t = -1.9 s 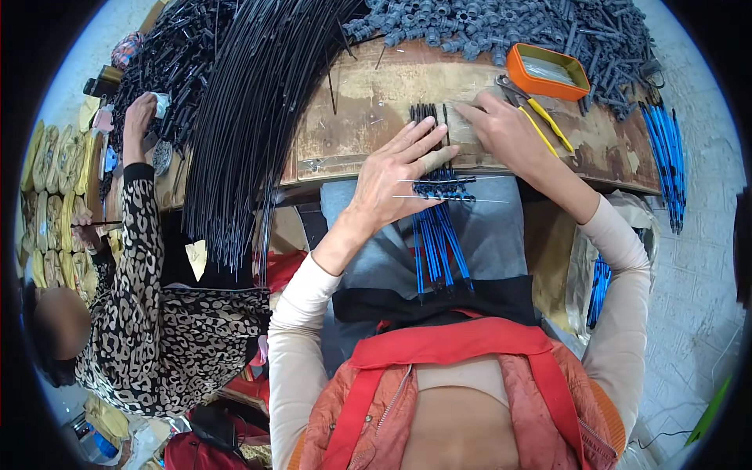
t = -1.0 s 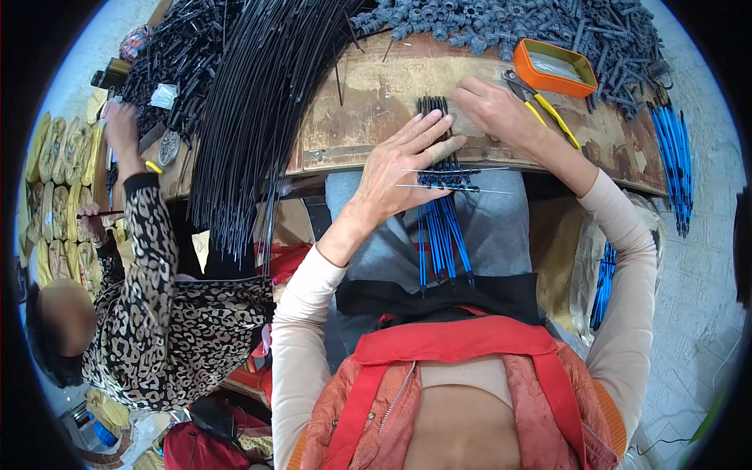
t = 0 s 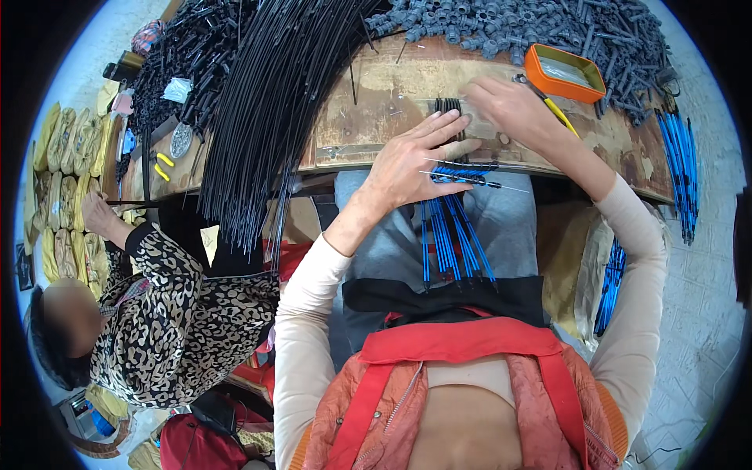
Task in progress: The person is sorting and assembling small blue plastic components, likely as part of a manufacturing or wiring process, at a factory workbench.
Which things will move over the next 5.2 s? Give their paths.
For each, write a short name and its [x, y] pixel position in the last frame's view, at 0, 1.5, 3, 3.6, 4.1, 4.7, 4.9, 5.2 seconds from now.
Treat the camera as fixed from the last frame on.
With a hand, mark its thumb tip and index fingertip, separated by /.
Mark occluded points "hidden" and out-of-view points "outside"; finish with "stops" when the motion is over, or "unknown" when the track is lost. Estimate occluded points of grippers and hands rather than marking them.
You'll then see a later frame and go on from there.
bundle of blue umbrella ribs: [450, 200] [483, 239] [478, 208] stops
short grey notched plastic hub: hidden hidden [449, 108] [450, 105] [457, 108] [464, 112] stops
left hand: [466, 183]/[481, 144] [463, 95]/[465, 84] [439, 118]/[443, 87] [435, 114]/[443, 93] [443, 125]/[445, 104] [461, 131]/[452, 106] [469, 136]/[456, 100] [469, 131]/[457, 98]
right hand: [486, 112]/[477, 92] [465, 217]/[457, 195] [482, 195]/[458, 165] [475, 183]/[458, 162] [467, 179]/[457, 157] stops

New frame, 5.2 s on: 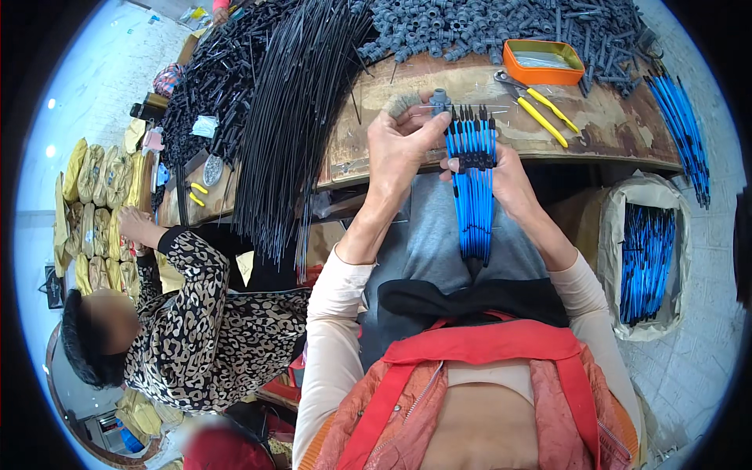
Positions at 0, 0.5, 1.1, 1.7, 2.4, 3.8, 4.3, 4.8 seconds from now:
bundle of blue umbrella ribs: [472, 183] [469, 182] [470, 189] [470, 190] [474, 189] [478, 230] [464, 234] [467, 248]
short grey notched plastic hub: [439, 102] [437, 98] [439, 100] [442, 101] [447, 105] [454, 144] [434, 154] [448, 172]
left hand: [446, 117]/[433, 94] [438, 113]/[431, 94] [440, 120]/[433, 96] [437, 114]/[442, 101] [437, 121]/[447, 110] [440, 160]/[440, 137] [441, 172]/[440, 163] [445, 193]/[458, 179]
right hand: [454, 164]/[450, 151] [472, 160]/[469, 144] [468, 164]/[461, 149] [473, 159]/[463, 157] [471, 163]/[455, 157] [483, 215]/[473, 215] [468, 210]/[452, 210] [469, 226]/[454, 229]

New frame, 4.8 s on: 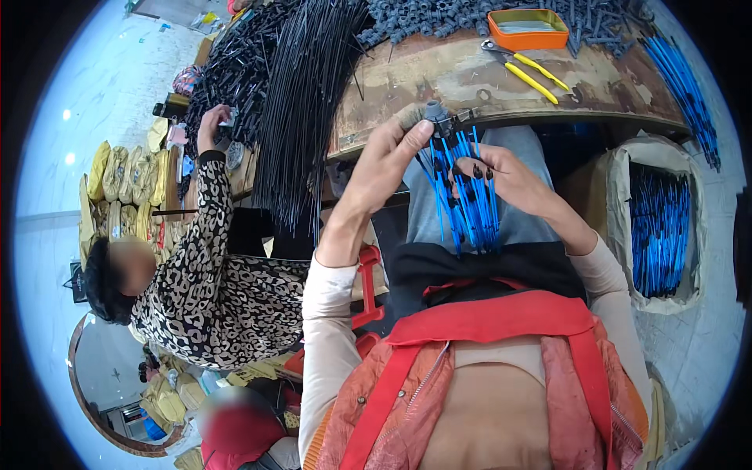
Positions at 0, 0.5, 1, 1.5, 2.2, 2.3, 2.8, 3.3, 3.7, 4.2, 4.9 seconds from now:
bundle of blue umbrella ribs: [463, 186] [464, 194] [463, 194] [456, 198] [445, 218] [443, 223] [424, 249] [437, 245] [442, 244] [446, 245] [452, 268]
short grey notched plastic hub: [435, 112] [433, 119] [430, 121] [418, 118] [417, 146] [413, 153] [384, 193] [407, 178] [417, 181] [422, 181] [420, 230]
left hand: [432, 126]/[447, 121] [454, 138]/[448, 123] [449, 133]/[442, 128] [420, 127]/[438, 115] [424, 155]/[436, 151] [431, 161]/[428, 152] [413, 212]/[404, 189] [434, 192]/[426, 184] [445, 196]/[440, 188] [449, 196]/[444, 189] [448, 243]/[447, 232]
right hand: [465, 169]/[452, 174] [458, 172]/[452, 183] [452, 177]/[453, 181] [471, 169]/[461, 164] [452, 197]/[455, 203] [450, 201]/[455, 205] [433, 225]/[425, 211] [444, 218]/[438, 208] [451, 227]/[447, 210] [459, 228]/[452, 214] [527, 139]/[532, 129]

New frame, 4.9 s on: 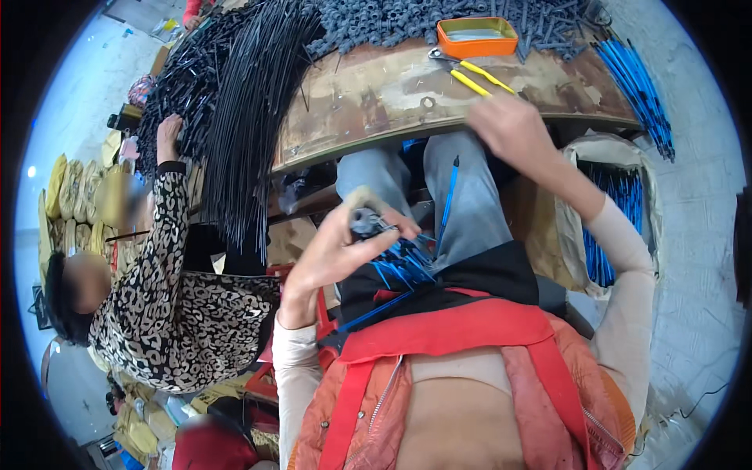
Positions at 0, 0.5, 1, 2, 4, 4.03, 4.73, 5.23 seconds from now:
bundle of blue umbrella ribs: [399, 258] [403, 243] [419, 265] [432, 264] [427, 273] [426, 275] [414, 268] [412, 279]
short grey notched plastic hub: [364, 221] [387, 194] [411, 209] [444, 249] [426, 231] [423, 230] [397, 215] [388, 235]
yellow-handled cutting pliers: [466, 72] [512, 106] [470, 172] [511, 260] [493, 255] [491, 255] [480, 221] [469, 237]
left hand: [394, 233]/[392, 222] [415, 207]/[406, 197] [434, 223]/[421, 208] [453, 265]/[453, 234] [444, 255]/[446, 239] [443, 254]/[444, 238] [433, 233]/[424, 202] [438, 254]/[430, 216]
right hand: [473, 129]/[478, 119] [497, 103]/[484, 105] [503, 176]/[442, 156] [523, 301]/[504, 251] [498, 236]/[517, 289] [499, 238]/[517, 289] [480, 240]/[496, 246] [477, 243]/[459, 226]

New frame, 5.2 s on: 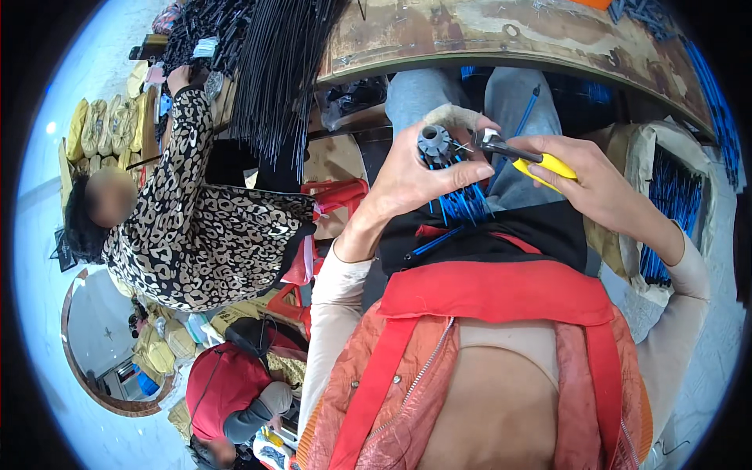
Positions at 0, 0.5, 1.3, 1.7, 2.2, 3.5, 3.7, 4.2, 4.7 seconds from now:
bundle of blue umbrella ribs: [456, 197] [467, 207] [479, 210] [471, 205] [470, 161] [469, 70] [455, 76] [436, 49] [410, 35]
short grey notched plastic hub: [434, 141] [455, 148] [490, 156] [477, 144] [469, 104] [452, 36] [440, 38] [410, 5] hidden
yellow-handled cutting pliers: [529, 160] [544, 164] [580, 211] [566, 199] [561, 123] [529, 3] outside outside hidden
left hand: [490, 173]/[485, 129] [508, 191]/[507, 140] [525, 224]/[537, 168] [515, 200]/[523, 144] [510, 150]/[514, 103] [498, 64]/[484, 49] [491, 70]/[472, 51] [461, 12]/[449, 11] [277, 6]/outside
right hand: [535, 170]/[516, 147] [567, 169]/[540, 132] [588, 252]/[586, 207] [579, 254]/[569, 214] [577, 186]/[558, 166] [541, 65]/[555, 89] [534, 65]/[566, 94] [508, 8]/[523, 11] outside

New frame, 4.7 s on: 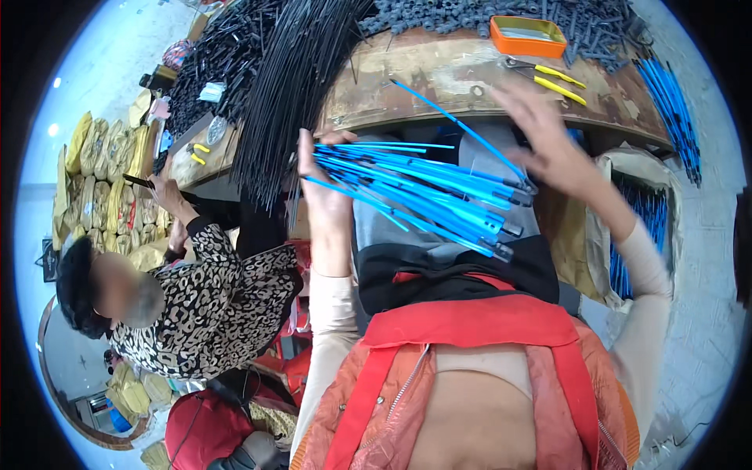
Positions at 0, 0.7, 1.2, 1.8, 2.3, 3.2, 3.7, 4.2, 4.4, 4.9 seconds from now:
bundle of blue umbrella ribs: [417, 188] [484, 236] [457, 267] [456, 269] [459, 262] [467, 220] [477, 211] [490, 254] [478, 262] [483, 280]
long grey plastic runner: hidden hidden hidden hidden hidden hidden hidden [487, 197] [476, 227] [487, 252]
left hand: [300, 134]/[329, 130] [382, 212]/[396, 200] [453, 267]/[453, 248] [458, 255]/[457, 254] [450, 234]/[457, 246] [459, 224]/[471, 205] [465, 225]/[470, 208] [478, 268]/[482, 246] [465, 275]/[465, 254] [473, 291]/[478, 263]
right hand: [511, 147]/[497, 95] [488, 248]/[486, 214] [470, 277]/[466, 248] [473, 290]/[470, 269] [477, 260]/[478, 248] [482, 226]/[476, 205] [595, 65]/[599, 58] [499, 192]/[495, 187] [477, 218]/[475, 218] [496, 228]/[487, 241]

